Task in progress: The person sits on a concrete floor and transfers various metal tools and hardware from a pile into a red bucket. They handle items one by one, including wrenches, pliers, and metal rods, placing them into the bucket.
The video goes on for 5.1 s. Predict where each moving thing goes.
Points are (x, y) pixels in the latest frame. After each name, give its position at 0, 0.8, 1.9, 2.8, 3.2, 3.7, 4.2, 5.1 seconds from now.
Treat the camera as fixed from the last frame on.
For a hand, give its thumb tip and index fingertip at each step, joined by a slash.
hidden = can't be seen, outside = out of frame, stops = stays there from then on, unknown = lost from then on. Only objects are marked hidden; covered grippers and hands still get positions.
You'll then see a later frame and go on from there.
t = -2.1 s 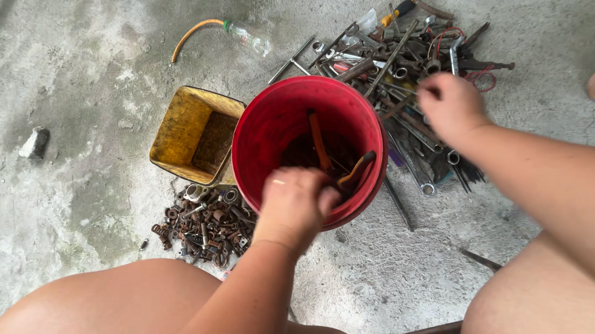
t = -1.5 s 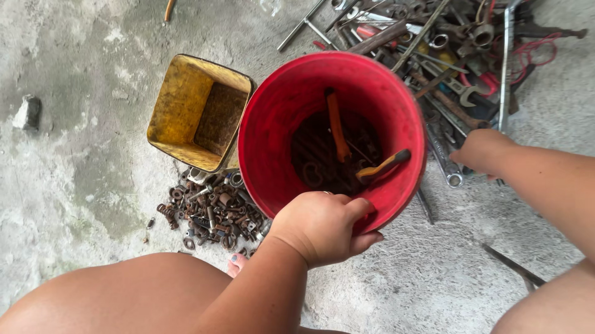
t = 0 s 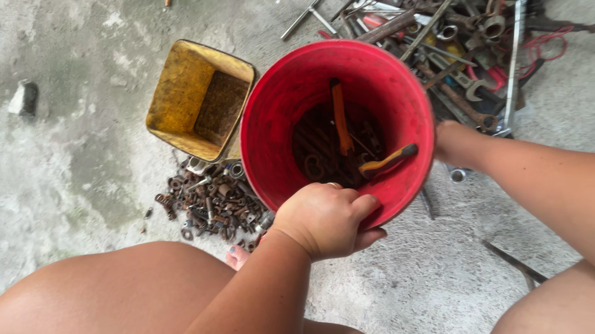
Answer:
dark flat wrench: hidden hidden hidden (448, 140) (421, 86) (359, 135) hidden hidden
left hand: (379, 236)/(361, 215) (371, 236)/(355, 208) (378, 237)/(357, 214) (381, 238)/(361, 215) (372, 228)/(355, 204) (368, 235)/(351, 207) (374, 233)/(351, 210) (377, 242)/(359, 216)
right hand: (419, 151)/(417, 151) (336, 142)/(327, 135) (427, 133)/(430, 115) (430, 130)/(425, 123) (429, 96)/(422, 74) (410, 60)/(395, 54) (416, 131)/(414, 121) unknown

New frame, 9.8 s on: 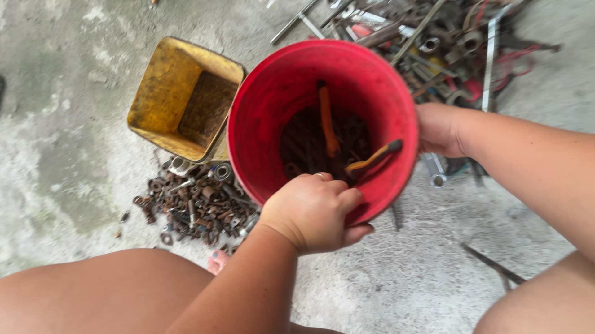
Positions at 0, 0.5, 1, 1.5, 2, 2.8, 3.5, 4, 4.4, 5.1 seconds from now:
shiny offset ring wrench: hidden (348, 76) (318, 153) stops
left hand: (366, 234)/(349, 207) (365, 235)/(347, 208) (365, 234)/(348, 207) (374, 238)/(354, 211) (375, 242)/(357, 214) (378, 243)/(361, 212) (376, 243)/(362, 212) (377, 246)/(363, 215) (370, 240)/(354, 212) (364, 232)/(339, 206)
right hand: (387, 120)/(375, 126) (401, 99)/(395, 92) (436, 105)/(437, 107) (396, 152)/(389, 121) (405, 171)/(408, 132) (376, 117)/(373, 117) (378, 118)/(375, 117) (381, 121)/(378, 119) (398, 121)/(390, 117) (383, 115)/(382, 109)

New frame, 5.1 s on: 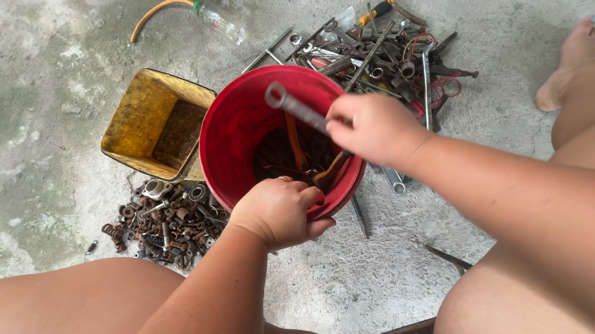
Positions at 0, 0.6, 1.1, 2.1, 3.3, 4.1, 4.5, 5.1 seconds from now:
long rusty ring wrench: (391, 123) (391, 123) (391, 123) hidden hidden hidden (407, 140) (419, 132)
flat brownish ring wrench: (302, 110) (304, 165) stops
left hand: (327, 226)/(306, 206) (328, 231)/(310, 210) (332, 232)/(313, 210) (335, 235)/(317, 212) (331, 231)/(312, 207) (336, 227)/(321, 204) (335, 231)/(317, 207) (311, 254)/(301, 228)
right hand: (335, 125)/(335, 121) (355, 85)/(351, 87) (400, 106)/(403, 101) (391, 108)/(392, 110) (390, 118)/(398, 102) (397, 126)/(403, 120) (387, 127)/(387, 131) (407, 129)/(404, 140)

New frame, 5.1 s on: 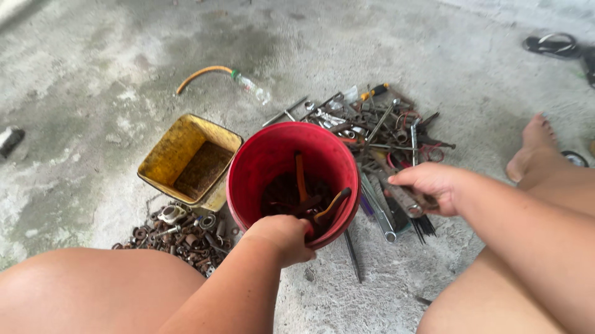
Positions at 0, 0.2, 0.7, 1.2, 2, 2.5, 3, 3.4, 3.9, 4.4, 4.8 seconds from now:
long rusty ring wrench: (398, 181) (392, 179) (389, 170) (370, 124) (333, 190) (330, 191) (339, 193) stops
left hand: (312, 261)/(305, 243) (313, 254)/(307, 234) (323, 259)/(319, 224) (305, 250)/(299, 222) (303, 250)/(299, 218) (303, 254)/(299, 222) (304, 255)/(302, 222) (306, 257)/(305, 223) (325, 249)/(319, 220) (340, 237)/(336, 222) (344, 242)/(340, 223)
right hand: (390, 180)/(388, 188) (383, 179)/(382, 185) (390, 181)/(388, 187) (381, 148)/(373, 136) (361, 197)/(351, 187) (354, 186)/(350, 178) (407, 176)/(407, 176) (380, 188)/(374, 180) (389, 181)/(383, 173) (390, 182)/(396, 173) (380, 189)/(398, 178)

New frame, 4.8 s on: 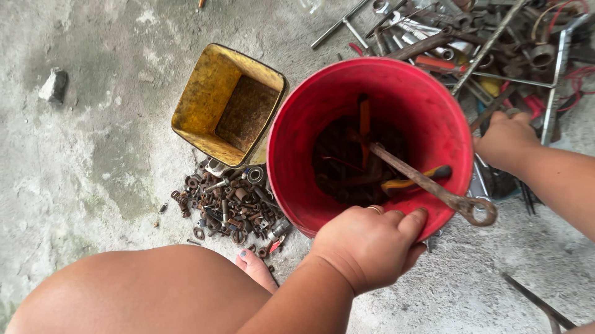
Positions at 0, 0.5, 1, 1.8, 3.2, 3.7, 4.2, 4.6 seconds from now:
rusty open-end wrench: hidden hidden (484, 128) (479, 65) (363, 196) stops
thin metal wrench: hidden hidden hidden hidden hidden hidden (426, 74) (441, 76)
left hand: (422, 252)/(414, 220) (422, 253)/(413, 222) (422, 255)/(417, 222) (379, 270)/(366, 241) (398, 259)/(395, 231) (395, 240)/(399, 231) (398, 240)/(404, 226) (395, 240)/(399, 231)
right hand: (464, 140)/(493, 121) (483, 138)/(513, 121) (472, 139)/(481, 128) (530, 74)/(512, 87) (523, 113)/(516, 117) (469, 117)/(468, 107) (431, 86)/(430, 76) (463, 64)/(452, 68)

